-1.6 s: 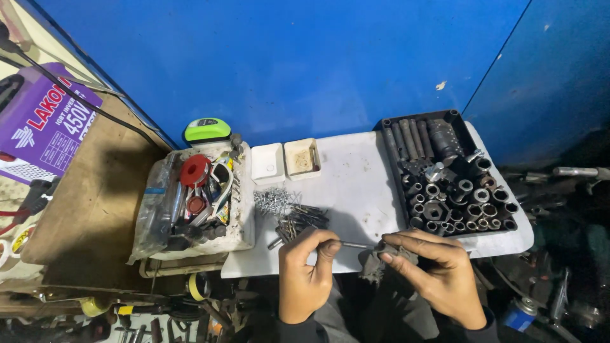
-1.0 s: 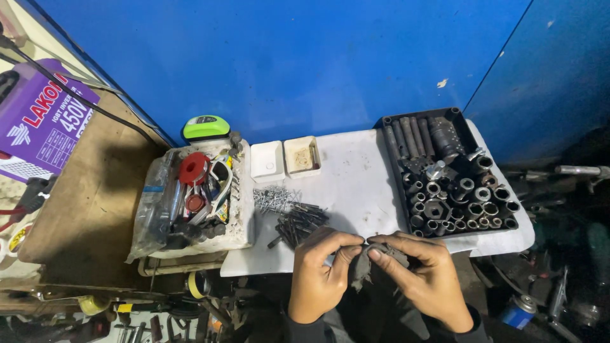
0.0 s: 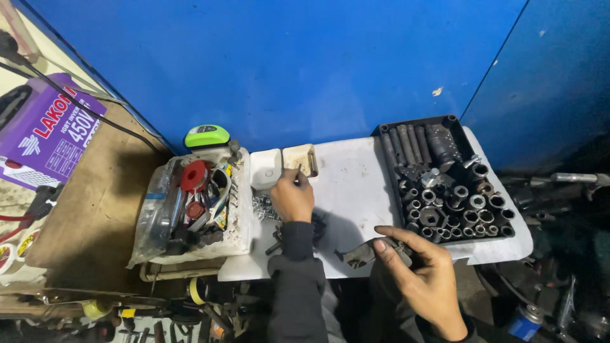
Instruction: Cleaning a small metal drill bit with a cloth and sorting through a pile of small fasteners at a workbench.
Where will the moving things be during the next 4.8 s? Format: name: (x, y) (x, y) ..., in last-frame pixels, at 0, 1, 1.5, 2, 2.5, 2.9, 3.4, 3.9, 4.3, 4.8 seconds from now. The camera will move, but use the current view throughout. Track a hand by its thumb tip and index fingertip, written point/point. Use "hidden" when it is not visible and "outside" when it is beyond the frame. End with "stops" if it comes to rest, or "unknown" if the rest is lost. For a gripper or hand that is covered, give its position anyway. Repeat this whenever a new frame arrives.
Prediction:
dirty gray cloth: (368, 253) (369, 249) (367, 251) (374, 242) (373, 246) (365, 267) (362, 275) (376, 255) (367, 261) (366, 267)
long thin gold twist drill bit: hidden hidden hidden hidden (306, 231) (316, 235) (331, 241) (347, 248) (345, 251) (338, 245)
left hand: (299, 179)/(299, 174) (291, 249)/(299, 238) (306, 254)/(308, 248) (304, 251)/(310, 247) (311, 236)/(312, 225) (347, 272)/(348, 246) (343, 272)/(350, 246) (339, 257)/(344, 251) (339, 249)/(344, 264) (320, 247)/(328, 241)
right hand: (377, 249)/(378, 233) (385, 242)/(386, 228) (385, 243)/(386, 227) (391, 237)/(391, 225) (383, 243)/(382, 231) (376, 244)/(380, 236) (359, 278)/(357, 258) (378, 250)/(377, 243) (364, 268)/(358, 252) (370, 262)/(364, 251)

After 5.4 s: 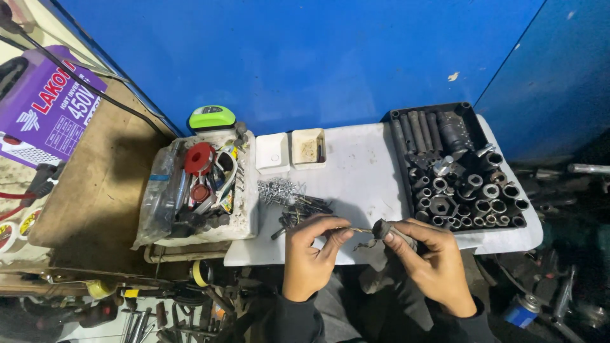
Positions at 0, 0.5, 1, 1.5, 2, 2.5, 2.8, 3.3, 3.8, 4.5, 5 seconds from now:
dirty gray cloth: (389, 240) (386, 243) (377, 252) (374, 248) (374, 256) (368, 262) (369, 253) (372, 236) (379, 240) (372, 240) (367, 248)
long thin gold twist drill bit: (356, 230) (358, 232) (354, 235) (342, 230) (353, 238) (294, 228) (338, 235) (345, 237) (352, 238) (361, 235) (359, 235)
left hand: (352, 233)/(348, 224) (358, 239)/(354, 228) (361, 239)/(348, 239) (338, 226)/(334, 229) (362, 241)/(361, 242) (276, 227)/(288, 228) (342, 221)/(352, 209) (360, 250)/(362, 222) (341, 227)/(345, 259) (357, 242)/(355, 239) (354, 231)/(354, 232)
right hand: (386, 238)/(381, 232) (388, 239)/(383, 232) (383, 254)/(382, 235) (375, 252)/(373, 235) (380, 255)/(377, 239) (373, 249)/(366, 238) (373, 252)/(364, 239) (375, 242)/(377, 227) (386, 241)/(382, 230) (373, 241)/(381, 231) (366, 248)/(363, 238)

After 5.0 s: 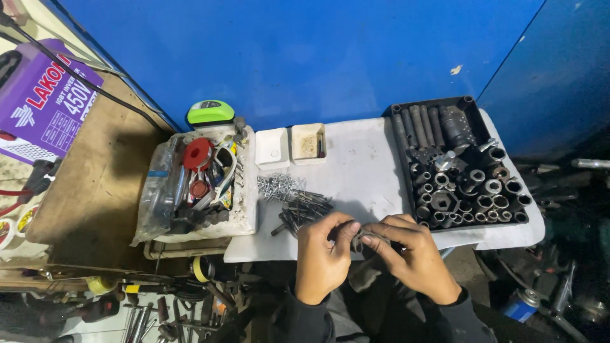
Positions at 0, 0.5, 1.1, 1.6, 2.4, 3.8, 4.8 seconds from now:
dirty gray cloth: (368, 244) (368, 244) (376, 253) (375, 244) (425, 229) (427, 233) (446, 228)
long thin gold twist drill bit: (360, 232) (360, 228) (342, 224) (351, 228) (312, 144) hidden hidden
left hand: (355, 227)/(355, 229) (350, 227)/(354, 220) (318, 218)/(323, 209) (325, 225)/(327, 218) (310, 159)/(304, 159) (312, 146)/(309, 145) (310, 148)/(305, 146)
right hand: (367, 244)/(364, 234) (371, 244)/(368, 231) (375, 246)/(372, 231) (380, 236)/(377, 228) (436, 221)/(444, 212) (436, 227)/(445, 216) (464, 217)/(476, 207)

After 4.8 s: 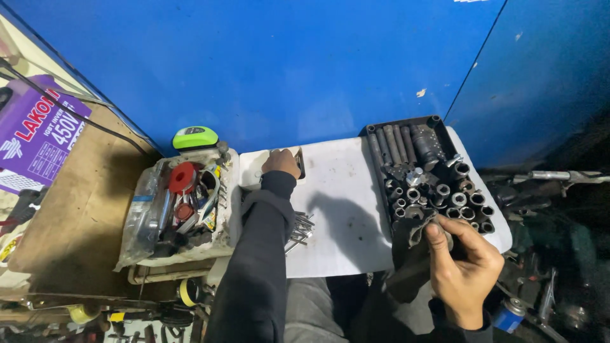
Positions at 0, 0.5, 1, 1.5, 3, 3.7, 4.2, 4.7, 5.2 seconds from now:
dirty gray cloth: (414, 240) (410, 239) (397, 240) (394, 239) (394, 236) (389, 237) (377, 246) (351, 267) (350, 265)
thick dark steel drill bit: hidden hidden hidden hidden hidden hidden (325, 229) (332, 262) (339, 242)
left hand: (292, 166)/(288, 164) (289, 161)/(292, 157) (286, 241)/(294, 231) (287, 233)/(294, 216) (291, 230)/(298, 223) (300, 229)/(305, 216) (326, 237)/(326, 223) (346, 267)/(342, 262) (341, 245)/(341, 241)
right hand: (429, 229)/(439, 219) (423, 230)/(432, 220) (408, 231)/(416, 220) (404, 231)/(412, 219) (405, 230)/(413, 216) (400, 229)/(407, 218) (382, 247)/(384, 225) (359, 256)/(364, 242) (360, 255)/(359, 242)

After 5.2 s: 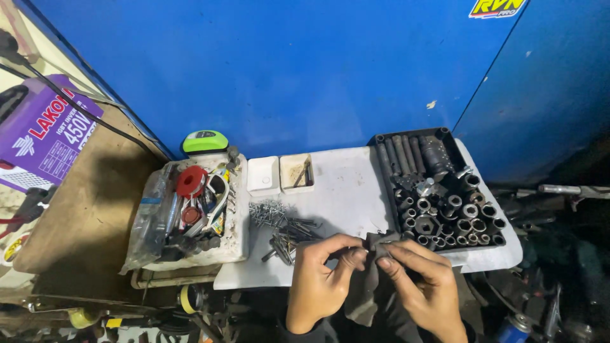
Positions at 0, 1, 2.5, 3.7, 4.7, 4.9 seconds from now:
left hand: (363, 253)/(362, 249) (363, 248)/(345, 279) (356, 247)/(339, 262) (328, 242)/(330, 241) (364, 257)/(356, 238) (376, 254)/(375, 247)

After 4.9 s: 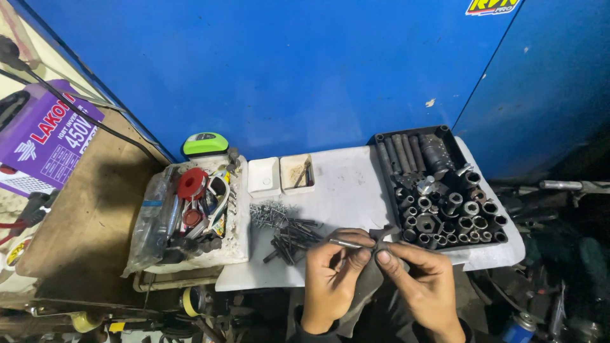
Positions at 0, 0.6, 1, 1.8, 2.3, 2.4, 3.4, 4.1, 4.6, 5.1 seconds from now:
dirty gray cloth: (372, 271) (370, 261) (377, 257) (369, 283) (367, 286) stops
thick dark steel drill bit: (351, 245) (352, 238) (356, 253) (361, 257) (362, 263) (363, 259) (362, 257) (358, 259) (363, 257) (356, 259)
left hand: (373, 254)/(372, 247) (357, 250)/(358, 256) (353, 268)/(355, 265) (353, 256)/(349, 264) (353, 250)/(331, 281) (360, 259)/(348, 265) (355, 262)/(351, 252) (350, 253)/(338, 268) (359, 256)/(352, 248) (342, 243)/(329, 271)
right hand: (381, 261)/(378, 249) (377, 267)/(378, 254) (385, 270)/(392, 255) (369, 270)/(368, 257) (367, 278)/(366, 262) (370, 274)/(366, 260) (371, 270)/(370, 255) (367, 275)/(365, 258) (370, 271)/(369, 254) (365, 274)/(365, 256)

